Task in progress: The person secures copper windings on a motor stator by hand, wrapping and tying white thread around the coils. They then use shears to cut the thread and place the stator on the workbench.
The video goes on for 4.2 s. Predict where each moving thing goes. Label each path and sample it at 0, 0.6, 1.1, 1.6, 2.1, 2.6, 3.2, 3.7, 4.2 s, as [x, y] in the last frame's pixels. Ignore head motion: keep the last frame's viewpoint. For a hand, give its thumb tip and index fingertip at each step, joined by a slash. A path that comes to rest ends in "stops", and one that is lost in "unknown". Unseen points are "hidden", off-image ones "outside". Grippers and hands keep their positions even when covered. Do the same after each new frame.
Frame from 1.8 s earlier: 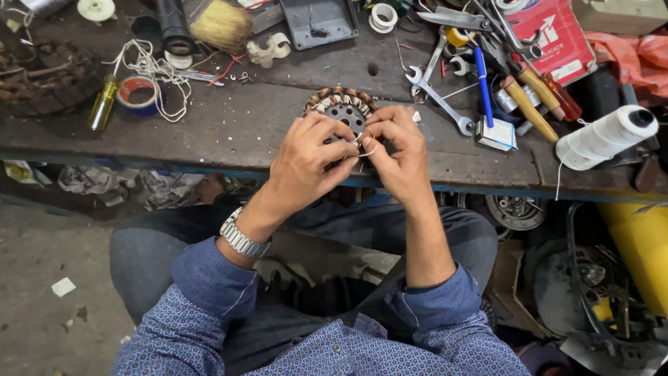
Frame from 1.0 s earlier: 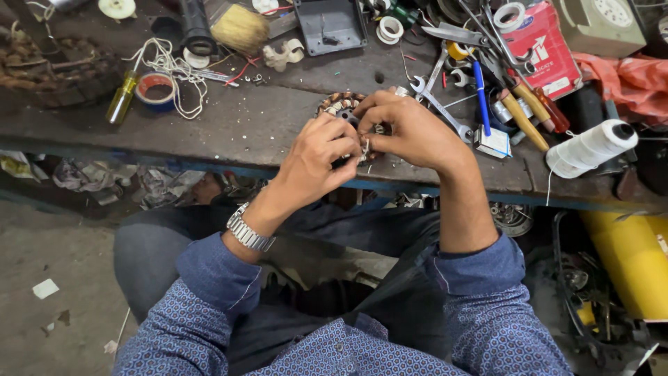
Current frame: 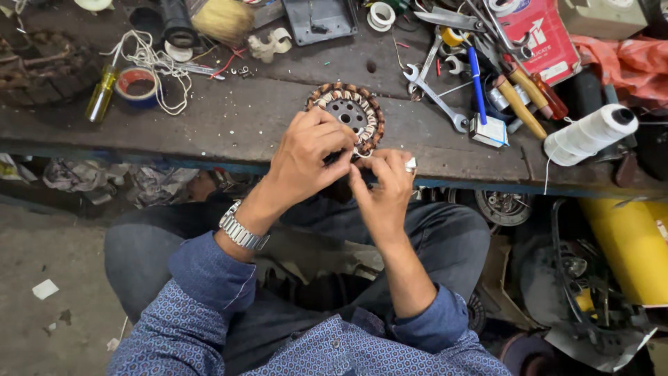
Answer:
piece of white thread: [361, 154] [367, 154] [367, 154] [366, 158] [353, 168] [349, 170] [349, 171] [350, 173] [343, 173]
left hand: [351, 156]/[346, 149] [355, 159]/[355, 150] [354, 157]/[354, 148] [352, 158]/[353, 150] [344, 168]/[342, 156] stops
right hand: [352, 168]/[362, 164] [353, 171]/[360, 164] [353, 172]/[358, 163] [354, 177]/[360, 165] [351, 189]/[359, 182] [394, 216]/[394, 215] [410, 167]/[401, 174] [394, 168]/[390, 178] [378, 185]/[371, 193]

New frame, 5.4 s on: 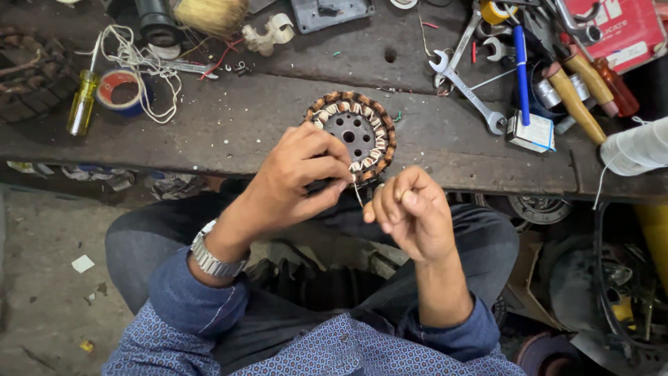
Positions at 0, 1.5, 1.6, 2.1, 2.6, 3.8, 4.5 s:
piece of white thread: [357, 193] [355, 180] [355, 184] [360, 190] [361, 194] [356, 187] [373, 182]
left hand: [345, 187]/[345, 177] [347, 188]/[350, 181] [347, 190]/[350, 182] [355, 207]/[363, 178] [354, 195]/[357, 180] [370, 226]/[368, 224] [363, 124]/[371, 133]
right hand: [408, 196]/[401, 200] [376, 199]/[374, 200] [377, 200]/[375, 201] [381, 199]/[378, 198] [389, 197]/[386, 202] [420, 175]/[422, 180] [404, 176]/[407, 179]

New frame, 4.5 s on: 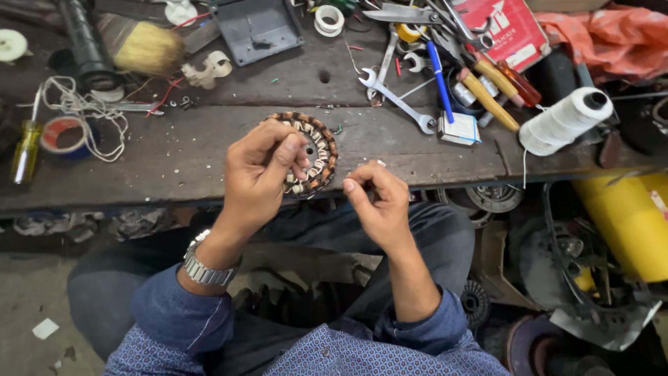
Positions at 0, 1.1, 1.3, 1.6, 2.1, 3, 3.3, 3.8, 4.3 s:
metal shears: [433, 17] [433, 17] [433, 17] [433, 17] [434, 19] [537, 51] [574, 63] [408, 209] [384, 221]
piece of white thread: [318, 189] [272, 140] [271, 141] [271, 139] [273, 141] [271, 147] [268, 145] [271, 144] [302, 141]
left hand: [296, 137]/[306, 145] [271, 135]/[268, 131] [270, 135]/[267, 132] [271, 135]/[268, 133] [271, 137]/[268, 134] [272, 149]/[269, 135] [267, 144]/[266, 135] [267, 148]/[266, 135] [303, 137]/[301, 131]
right hand: [349, 181]/[352, 184] [476, 34]/[488, 9] [506, 8]/[506, 4] [479, 30]/[470, 26] [483, 37]/[479, 29] [515, 60]/[527, 39] [509, 72]/[528, 47] [495, 104]/[524, 75] [437, 175]/[463, 142]

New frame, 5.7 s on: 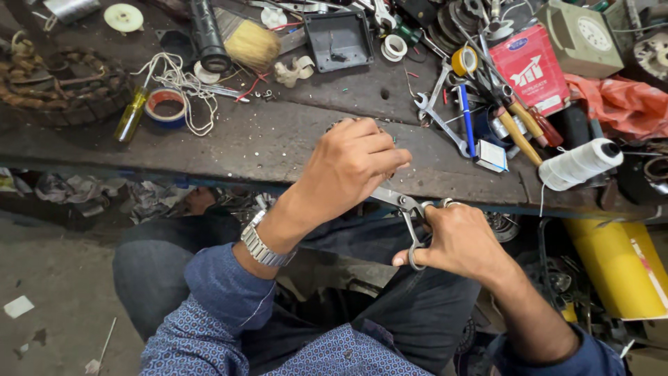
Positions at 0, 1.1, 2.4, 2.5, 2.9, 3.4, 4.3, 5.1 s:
left hand: [399, 170]/[403, 159] [391, 171]/[404, 155] [395, 168]/[405, 156] [393, 167]/[406, 154] [397, 163]/[405, 151] [403, 169]/[407, 157] [402, 155]/[403, 146] [400, 167]/[407, 155]
right hand: [397, 263]/[434, 230] [390, 258]/[429, 238] [386, 256]/[426, 241] [385, 256]/[426, 242] [384, 254]/[425, 246] [381, 260]/[424, 236] [381, 254]/[417, 252] [380, 258]/[425, 236]

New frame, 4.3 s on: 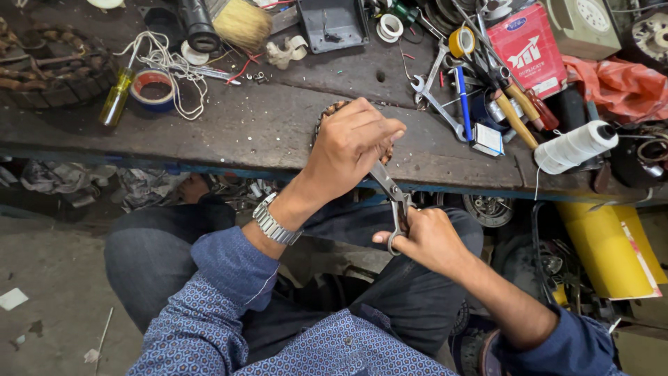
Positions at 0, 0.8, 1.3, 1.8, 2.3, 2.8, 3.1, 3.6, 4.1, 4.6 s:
metal shears: [394, 189] [392, 183] [391, 188] [417, 117] [421, 112] [426, 103] [427, 101] [425, 104] [427, 105] [428, 110]
left hand: [399, 138]/[400, 129] [397, 149]/[404, 137] [360, 90]/[357, 78] [369, 197]/[389, 132] [374, 170]/[372, 161] [360, 164]/[367, 156] [362, 176]/[364, 166] [377, 174]/[366, 154] [382, 173]/[370, 166] [316, 211]/[301, 197]
right hand: [377, 239]/[413, 237] [376, 243]/[421, 220] [378, 241]/[415, 232] [423, 164]/[443, 142] [427, 159]/[441, 140] [425, 147]/[444, 133] [425, 144]/[443, 133] [428, 148]/[443, 131] [436, 140]/[440, 126] [467, 125]/[468, 128]

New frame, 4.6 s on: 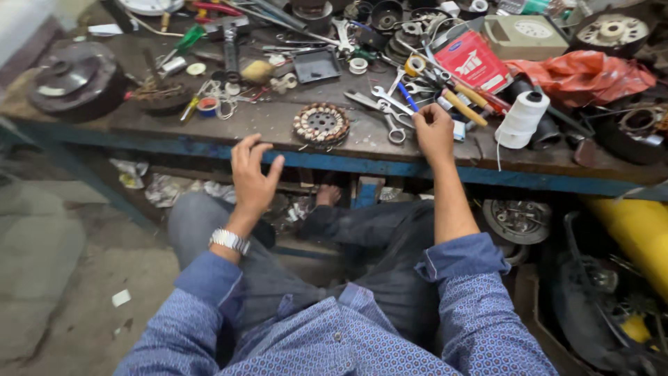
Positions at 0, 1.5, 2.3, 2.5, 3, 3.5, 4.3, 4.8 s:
left hand: [281, 160]/[270, 148] [266, 128]/[251, 120] [220, 264]/[238, 252] [203, 216]/[236, 228] [320, 257]/[324, 254] [335, 281]/[323, 280] [331, 258]/[319, 262] [332, 146]/[304, 101]
right hand: [415, 116]/[418, 119] [415, 133]/[421, 146] [399, 193]/[396, 202] [416, 211]/[405, 224] [372, 257]/[371, 253] [356, 264]/[361, 266] [351, 258]/[357, 262] [352, 247]/[354, 249]

